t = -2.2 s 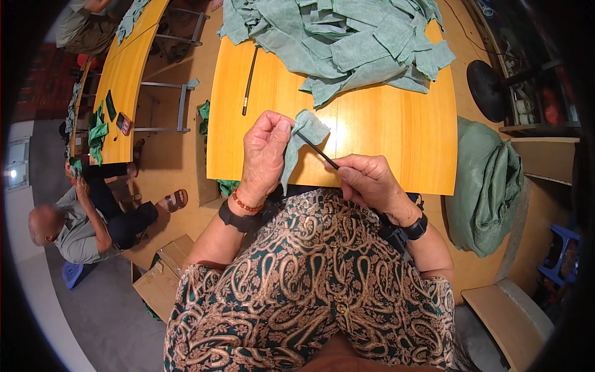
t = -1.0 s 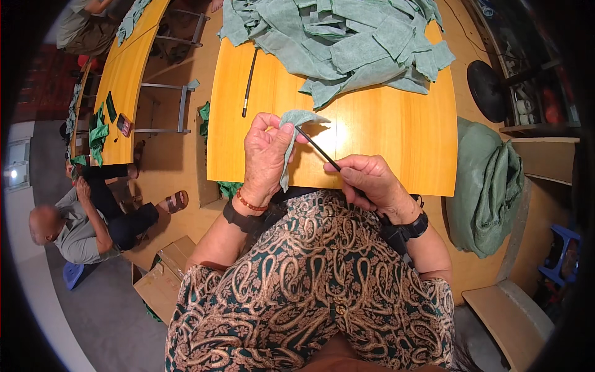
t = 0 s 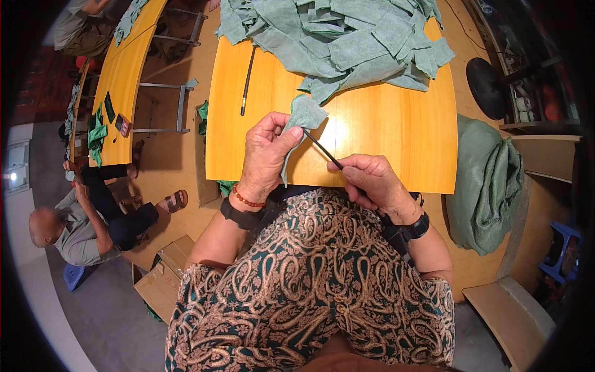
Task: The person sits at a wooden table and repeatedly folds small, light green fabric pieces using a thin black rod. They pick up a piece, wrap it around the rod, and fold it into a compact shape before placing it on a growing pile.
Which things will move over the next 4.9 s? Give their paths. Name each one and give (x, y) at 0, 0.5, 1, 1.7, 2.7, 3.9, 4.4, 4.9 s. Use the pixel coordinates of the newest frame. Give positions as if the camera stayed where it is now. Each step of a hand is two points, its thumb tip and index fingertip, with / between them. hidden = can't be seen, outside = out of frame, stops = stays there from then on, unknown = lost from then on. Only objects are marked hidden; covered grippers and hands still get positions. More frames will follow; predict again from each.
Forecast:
light green fabric piece with dark green inside: (300, 121) (312, 118) (307, 111) (286, 104) (290, 110) (301, 109) (292, 107) (309, 114)
thin black rod: (335, 162) (330, 159) (325, 147) (323, 143) (337, 145) (328, 146) (339, 141) (331, 149)
left hand: (298, 125)/(297, 123) (287, 115)/(295, 117) (285, 100)/(288, 97) (277, 88)/(280, 93) (278, 98)/(282, 105) (281, 96)/(284, 100) (287, 97)/(283, 99) (318, 108)/(332, 109)
right hand: (345, 170)/(332, 170) (340, 165)/(327, 166) (331, 150)/(317, 151) (335, 151)/(324, 153) (350, 150)/(336, 153) (342, 154)/(328, 158) (354, 151)/(340, 155) (341, 149)/(327, 150)

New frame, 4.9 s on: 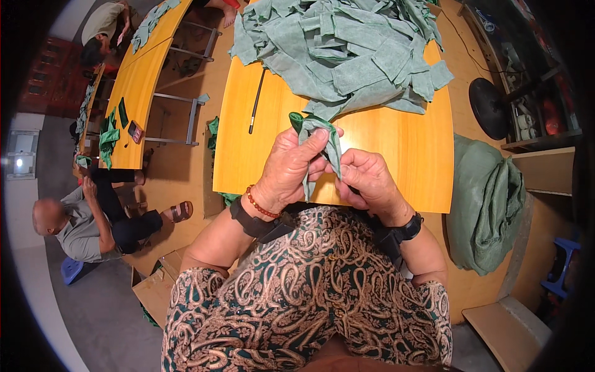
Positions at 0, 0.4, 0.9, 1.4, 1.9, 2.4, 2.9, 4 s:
light green fabric piece with dark green inside: (314, 135) (312, 131) (305, 130) (309, 143) (298, 133) (299, 141) (307, 151) (295, 129)
thin black rod: (333, 167) (334, 160) (339, 158) (329, 164) (334, 172) (343, 170) (336, 174) (356, 164)
left hand: (322, 130)/(335, 131) (297, 112)/(301, 116) (294, 115)/(294, 116) (304, 118)/(320, 116) (289, 114)/(311, 107) (288, 118)/(312, 110) (298, 123)/(325, 132) (277, 111)/(300, 112)
right hand: (342, 168)/(330, 169) (340, 166)/(329, 166) (353, 169)/(342, 171) (337, 170)/(327, 172) (346, 182)/(336, 182) (355, 178)/(342, 179) (344, 180)/(333, 180) (370, 183)/(360, 179)

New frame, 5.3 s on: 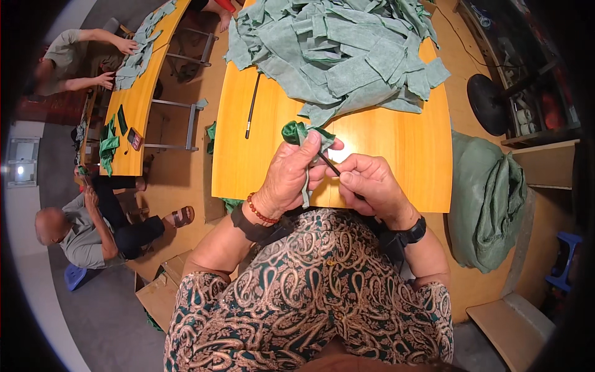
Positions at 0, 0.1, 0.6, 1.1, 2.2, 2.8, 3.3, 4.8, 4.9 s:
light green fabric piece with dark green inside: (306, 139) (305, 138) (305, 141) (302, 141) (303, 144) (290, 139) (297, 138) (285, 142) (286, 142)
left hand: (314, 131)/(336, 141) (296, 125)/(319, 123) (301, 127)/(319, 130) (310, 136)/(328, 139) (296, 135)/(314, 137) (277, 124)/(302, 128) (289, 131)/(310, 130) (270, 128)/(297, 124) (272, 128)/(299, 124)

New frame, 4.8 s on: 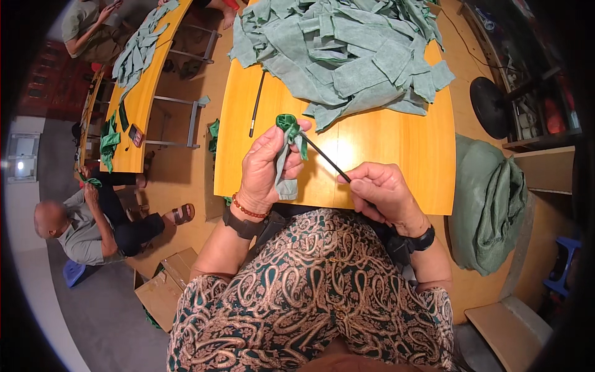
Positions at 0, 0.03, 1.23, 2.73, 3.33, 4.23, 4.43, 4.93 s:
light green fabric piece with dark green inside: (289, 141) (291, 141) (301, 148) (303, 138) (294, 130) (297, 145) (298, 146) (300, 136)
thin black rod: (337, 169) (338, 170) (339, 170) (331, 163) (335, 171) (329, 166) (330, 168) (327, 158)
left hand: (275, 127)/(302, 123) (277, 127)/(304, 123) (304, 144)/(323, 147) (306, 149)/(302, 125) (294, 142)/(287, 133) (294, 149)/(300, 143) (289, 133)/(302, 129) (294, 139)/(311, 138)
right hand: (357, 182)/(345, 181) (356, 182)/(343, 181) (352, 175)/(340, 176) (339, 171)/(329, 170) (348, 184)/(337, 181) (339, 174)/(329, 172) (339, 176)/(331, 174) (336, 168)/(332, 161)

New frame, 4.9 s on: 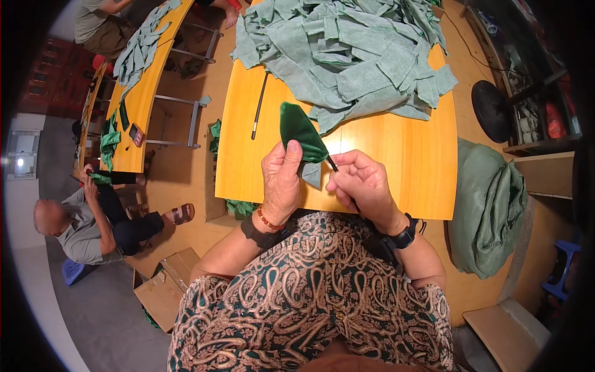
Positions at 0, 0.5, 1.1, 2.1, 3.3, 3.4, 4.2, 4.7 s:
light green fabric piece with dark green inside: (303, 139) (314, 146) (315, 165) (319, 163) (321, 159) (323, 154) (321, 156) (283, 134)
thin black rod: (330, 162) (338, 168) (338, 180) (339, 176) (343, 181) (344, 181) (342, 183) (360, 172)
left hand: (297, 142)/(314, 142) (298, 139)/(313, 142) (306, 148)/(311, 152) (319, 163)/(328, 161) (335, 162)/(335, 160) (325, 157)/(332, 161) (312, 143)/(322, 140) (255, 121)/(265, 112)
right hand: (339, 172)/(335, 165) (345, 177)/(340, 168) (348, 186)/(339, 180) (353, 179)/(344, 181) (355, 182)/(345, 185) (354, 181)/(344, 185) (351, 184)/(343, 186) (369, 187)/(360, 185)

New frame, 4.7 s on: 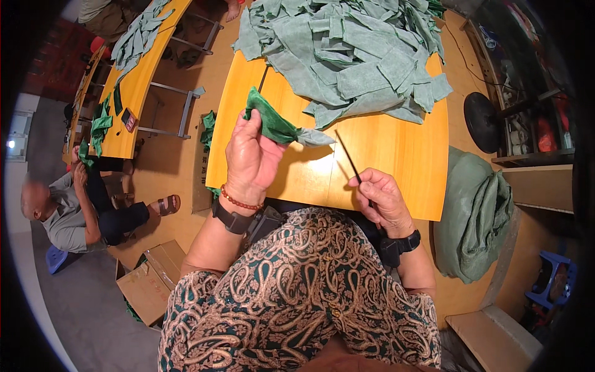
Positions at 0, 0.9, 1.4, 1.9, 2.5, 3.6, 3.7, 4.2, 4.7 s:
light green fabric piece with dark green inside: (281, 126) (336, 133) (328, 151) (320, 160) (317, 154) (321, 154) (323, 154) (300, 144) (301, 148)
thin black rod: (354, 169) (340, 122) (361, 108) (353, 157) (340, 171) (340, 174) (340, 175) (335, 171) (334, 170)
left hand: (254, 111)/(265, 103) (311, 138)/(314, 123) (310, 146)/(310, 139) (303, 131)/(298, 125) (304, 133)/(301, 126) (308, 144)/(303, 142) (315, 150)/(310, 148) (286, 123)/(292, 117) (295, 124)/(294, 106)
right hand: (363, 184)/(354, 182) (352, 145)/(359, 144) (358, 145)/(361, 125) (349, 182)/(338, 172) (348, 183)/(336, 170) (348, 184)/(335, 167) (347, 181)/(333, 165) (349, 184)/(339, 162) (349, 187)/(336, 168)

